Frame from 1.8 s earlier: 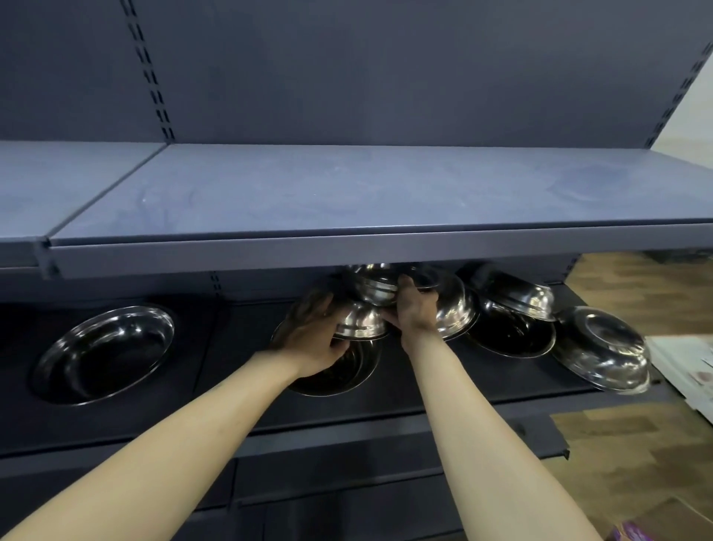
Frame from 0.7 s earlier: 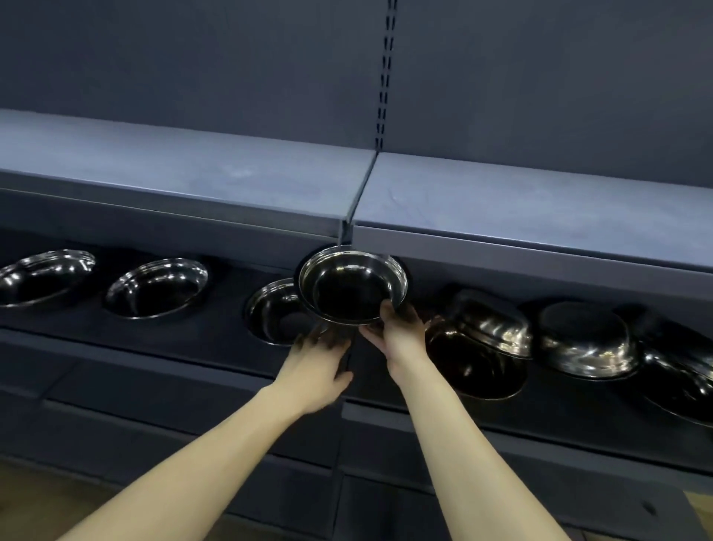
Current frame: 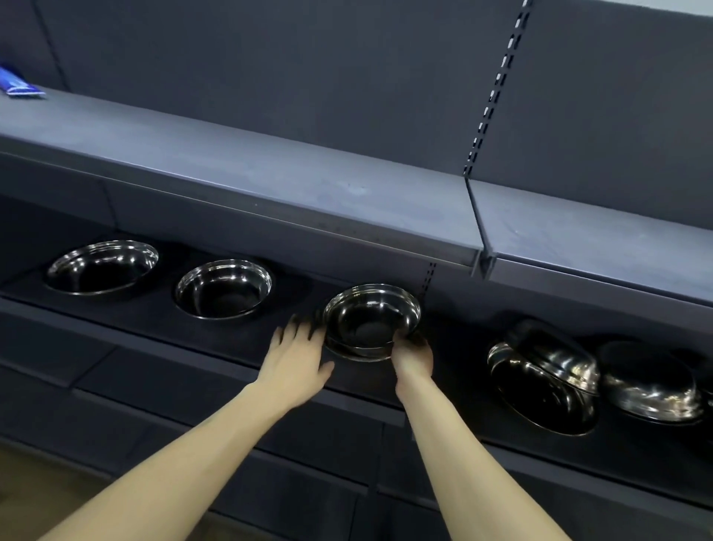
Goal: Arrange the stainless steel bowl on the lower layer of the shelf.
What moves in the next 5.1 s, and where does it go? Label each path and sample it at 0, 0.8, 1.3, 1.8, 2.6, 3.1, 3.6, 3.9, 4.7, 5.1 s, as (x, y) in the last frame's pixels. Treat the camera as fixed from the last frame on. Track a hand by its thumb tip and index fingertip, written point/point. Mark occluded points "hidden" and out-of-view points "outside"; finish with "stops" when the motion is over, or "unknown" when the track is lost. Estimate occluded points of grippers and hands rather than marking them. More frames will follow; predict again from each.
stainless steel bowl: (371, 317) (351, 324) stops
stainless steel bowl: (554, 354) (554, 354) (554, 354) (557, 354) (539, 348) (536, 346) (541, 365) (590, 354) (542, 380) (527, 378)
left hand: (334, 359)/(324, 317) (459, 376)/(455, 337) (546, 386)/(536, 349) (580, 361)/(540, 323) (539, 348)/(509, 320) (497, 336)/(500, 336) (511, 352)/(484, 329) (528, 350)/(503, 327) (494, 394)/(484, 354) (515, 391)/(504, 349)
right hand: (400, 332)/(397, 335) (491, 359)/(491, 350) (593, 377)/(600, 364) (600, 352)/(596, 369) (573, 374)/(596, 353) (607, 388)/(623, 359) (620, 382)/(611, 364) (649, 395)/(637, 383) (577, 403)/(578, 406) (552, 407)/(584, 401)

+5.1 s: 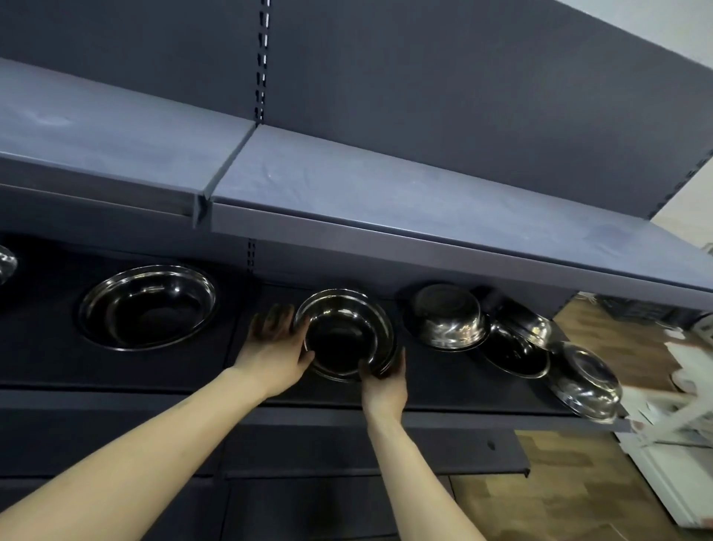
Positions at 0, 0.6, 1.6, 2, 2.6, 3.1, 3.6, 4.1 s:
stainless steel bowl: (449, 317) (449, 317) (447, 317) (446, 314) (466, 307) (464, 330) (438, 324) (351, 326)
left hand: (315, 349)/(309, 308) (426, 344)/(414, 311) (447, 304)/(414, 301) (462, 307)/(415, 291) (465, 311)/(419, 294) (446, 330)/(440, 310) (384, 334)/(368, 307) (315, 338)/(302, 311)
right hand: (358, 357)/(390, 345) (434, 351)/(441, 332) (458, 320)/(481, 300) (468, 308)/(477, 305) (487, 355)/(510, 321) (512, 348)/(507, 344) (475, 349)/(478, 345) (386, 347)/(392, 336)

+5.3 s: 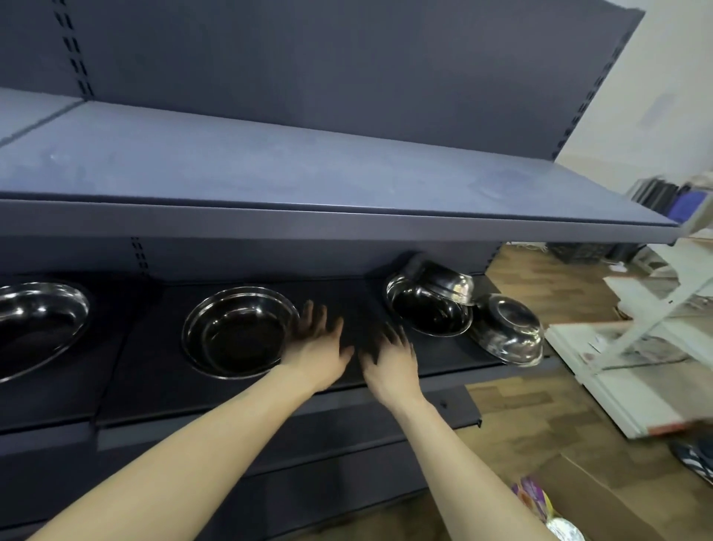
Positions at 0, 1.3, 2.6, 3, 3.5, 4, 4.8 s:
stainless steel bowl: (441, 279) (448, 278) (451, 289) (450, 279) (436, 301) (427, 306) (427, 306)
left hand: (352, 344)/(338, 311) (447, 273)/(423, 257) (428, 287)/(423, 265) (416, 290)/(393, 270) (399, 314)/(383, 285) (452, 305)/(435, 281) (521, 317)/(480, 297)
right hand: (366, 349)/(371, 322) (461, 277)/(468, 275) (496, 291)/(485, 288) (482, 306)/(482, 298) (460, 306)/(475, 302) (493, 306)/(502, 303) (539, 322)/(537, 328)

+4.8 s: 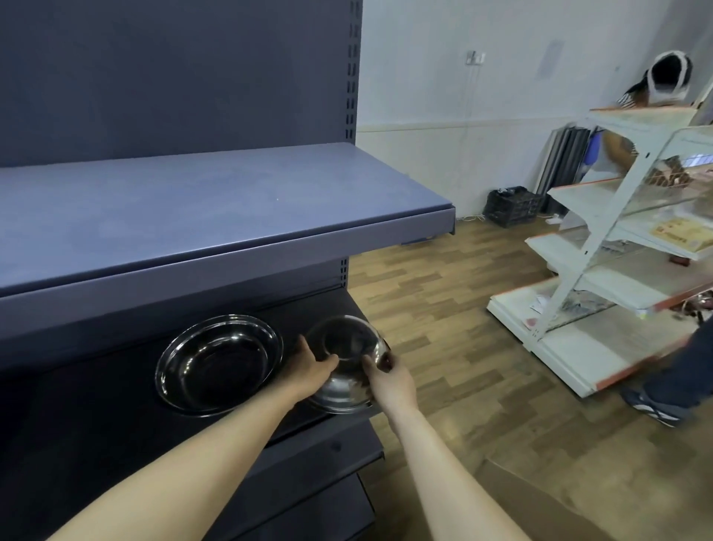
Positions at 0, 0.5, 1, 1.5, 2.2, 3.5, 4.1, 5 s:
stainless steel bowl: (344, 361) (353, 303) (330, 316) (247, 320) (231, 360) (325, 358) (327, 359) (336, 350)
left hand: (338, 351)/(297, 333) (326, 303)/(305, 289) (277, 331)/(265, 298) (140, 384)/(129, 358) (142, 419)/(135, 383) (265, 420)/(256, 385) (255, 433)/(250, 395) outside
right hand: (360, 352)/(375, 354) (385, 345)/(395, 316) (364, 344)/(363, 334) (263, 350)/(272, 342) (240, 391)/(244, 402) (355, 392)/(379, 361) (365, 386)/(382, 374) outside/(36, 467)

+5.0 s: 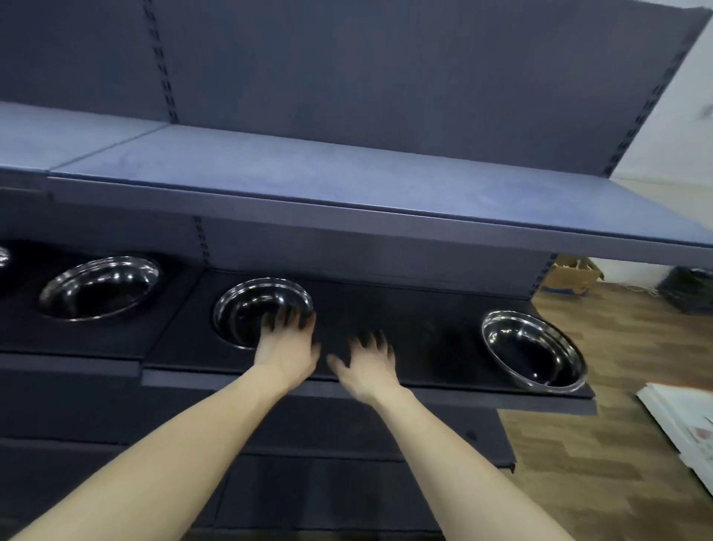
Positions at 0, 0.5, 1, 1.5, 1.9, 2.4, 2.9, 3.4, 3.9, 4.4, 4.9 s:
stainless steel bowl: (100, 288) (100, 288) (100, 288) (100, 288) (100, 288) (100, 288) (100, 288) (100, 288) (112, 289) (138, 296) (232, 319)
stainless steel bowl: (263, 311) (270, 314) (326, 327) (397, 339) (406, 341) stops
left hand: (319, 342)/(311, 307) (203, 352)/(195, 319) (263, 356)/(255, 324) (360, 373)/(355, 343) (381, 379)/(376, 347) (363, 381)/(352, 341) (266, 375)/(256, 340) (87, 365)/(79, 332) (23, 348)/(8, 318) (63, 327)/(62, 299) (158, 347)/(174, 319)
right hand: (330, 352)/(351, 330) (248, 356)/(264, 332) (322, 362)/(333, 356) (406, 373)/(416, 363) (434, 372)/(459, 355) (424, 363)/(447, 340) (308, 364)/(323, 339) (145, 354)/(173, 331) (111, 307)/(162, 299) (158, 296)/(173, 290) (247, 333)/(263, 326)

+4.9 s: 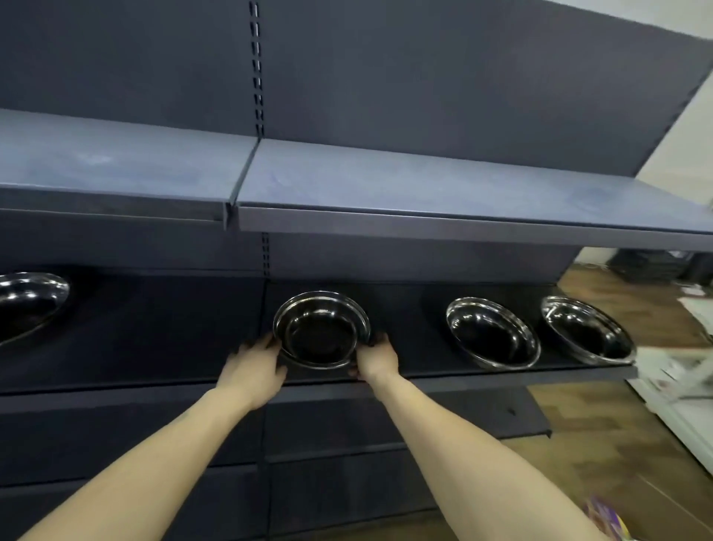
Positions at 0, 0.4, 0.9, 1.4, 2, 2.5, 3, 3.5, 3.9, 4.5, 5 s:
stainless steel bowl: (322, 329) (368, 338) (368, 336) (369, 336) (376, 335) stops
stainless steel bowl: (28, 306) (28, 306) (28, 306) (28, 306) (28, 306) (28, 306) outside (24, 319) (109, 326) (219, 340) (232, 331)
left hand: (284, 365)/(285, 335) (337, 387)/(336, 346) (335, 389)/(328, 347) (329, 418)/(320, 376) (223, 412)/(212, 370) outside outside outside (13, 378)/(21, 328) (127, 384)/(150, 337) (133, 379)/(143, 340)
right hand: (356, 342)/(362, 333) (403, 358)/(413, 354) (407, 363)/(417, 347) (415, 360)/(428, 352) (256, 391)/(269, 362) (46, 421)/(79, 383) outside/(63, 327) (36, 322)/(70, 313) (116, 346)/(149, 334) (239, 370)/(257, 356) (253, 348)/(273, 344)

